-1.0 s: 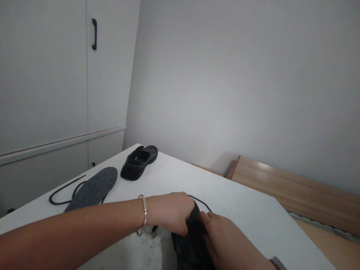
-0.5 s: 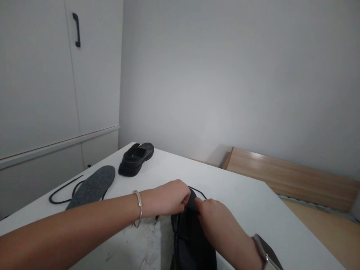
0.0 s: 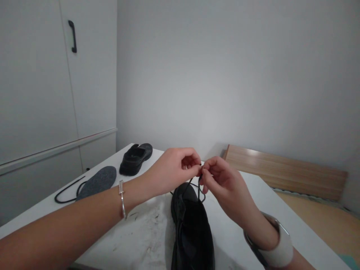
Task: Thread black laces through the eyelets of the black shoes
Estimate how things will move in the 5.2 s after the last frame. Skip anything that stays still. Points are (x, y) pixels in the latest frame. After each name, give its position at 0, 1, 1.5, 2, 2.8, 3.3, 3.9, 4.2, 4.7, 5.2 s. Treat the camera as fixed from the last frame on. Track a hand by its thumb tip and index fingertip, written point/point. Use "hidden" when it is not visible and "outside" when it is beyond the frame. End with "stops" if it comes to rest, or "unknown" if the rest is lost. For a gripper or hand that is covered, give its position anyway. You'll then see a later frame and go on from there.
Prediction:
black shoelace: (200, 187) (191, 189) (220, 172) (226, 161) (225, 180) (209, 190) (194, 195) (192, 196) stops
left hand: (199, 168)/(201, 170) (180, 186)/(177, 188) (194, 182)/(201, 182) (251, 139)/(254, 128) (251, 141)/(264, 142) (172, 133)/(172, 127) (135, 164)/(133, 167) (173, 193)/(176, 198) (172, 201)/(176, 204) (175, 200)/(179, 205)
right hand: (200, 169)/(201, 175) (197, 176)/(198, 178) (253, 134)/(263, 130) (267, 96)/(282, 91) (269, 124)/(280, 129) (317, 163)/(331, 181) (266, 197)/(266, 196) (210, 202)/(206, 207) (206, 205)/(201, 209) (206, 207)/(201, 210)

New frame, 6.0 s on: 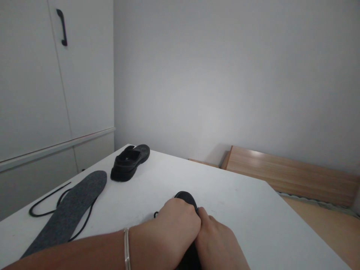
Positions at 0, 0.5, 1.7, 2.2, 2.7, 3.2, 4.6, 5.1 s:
black shoe: (190, 237) (190, 246) (187, 249) (187, 249) (187, 249) (187, 249) (190, 245) (188, 242)
black shoelace: (196, 212) (199, 211) (206, 235) (190, 237) (187, 219) (192, 214) (197, 213) (208, 219)
left hand: (177, 227)/(182, 234) (182, 212)/(186, 227) (237, 203)/(232, 194) (173, 164)/(167, 161) (122, 173)/(122, 170) (169, 212)/(173, 223) (183, 222)/(186, 222) (197, 185)/(207, 195)
right hand: (203, 230)/(191, 230) (210, 228)/(195, 225) (227, 184)/(234, 191) (286, 205)/(280, 201) (286, 232)/(274, 226) (208, 226)/(204, 231) (208, 235)/(192, 229) (231, 194)/(221, 191)

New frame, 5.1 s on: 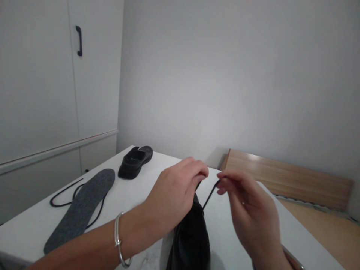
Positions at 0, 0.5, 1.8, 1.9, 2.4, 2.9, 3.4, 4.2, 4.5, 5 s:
black shoelace: (207, 200) (204, 201) (193, 212) (192, 212) (193, 211) (192, 211) (202, 213) (199, 212) (197, 211) (198, 215)
left hand: (198, 175)/(206, 182) (213, 182)/(216, 187) (171, 207)/(175, 211) (175, 212)/(180, 220) (182, 213)/(185, 222) (179, 230)/(187, 229) (200, 193)/(201, 201) (200, 213)/(207, 214) (191, 205)/(197, 218) (197, 210)/(193, 206)
right hand: (225, 181)/(217, 179) (211, 184)/(204, 182) (218, 217)/(216, 219) (212, 222)/(209, 227) (208, 224)/(197, 227) (208, 234)/(191, 229) (214, 196)/(212, 201) (197, 203)/(191, 206) (202, 205)/(201, 210) (215, 217)/(211, 216)

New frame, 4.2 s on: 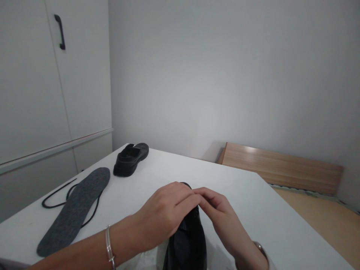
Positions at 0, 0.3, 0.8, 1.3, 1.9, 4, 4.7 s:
black shoe: (186, 231) (186, 231) (186, 231) (186, 231) (186, 231) (208, 212) (223, 196)
black shoelace: (194, 204) (193, 203) (194, 207) (195, 208) (195, 210) (204, 193) (204, 193)
black shoe: (130, 159) (130, 159) (130, 159) (130, 159) (130, 159) (133, 157) (146, 169)
left hand: (194, 205)/(201, 206) (185, 198)/(191, 210) (192, 203)/(187, 199) (198, 203)/(198, 210) (187, 214)/(192, 214) (127, 165)/(130, 153) (148, 186)/(145, 195)
right hand: (191, 196)/(185, 199) (196, 198)/(196, 202) (210, 208)/(205, 208) (193, 207)/(191, 209) (204, 223)/(198, 220) (220, 238)/(219, 236) (236, 208)/(232, 197)

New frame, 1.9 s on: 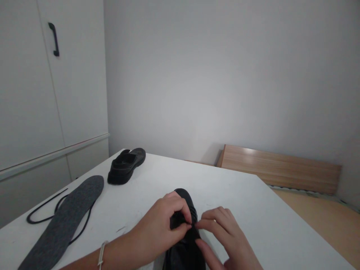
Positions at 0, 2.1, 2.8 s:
black shoe: (185, 234) (206, 222) (222, 203)
black shoelace: (193, 219) (203, 200) (203, 200)
black shoe: (125, 166) (128, 163) (139, 177)
left hand: (184, 224)/(190, 225) (122, 172)/(126, 159) (143, 195)/(140, 204)
right hand: (202, 234)/(195, 232) (220, 250)/(220, 248) (236, 215)/(232, 203)

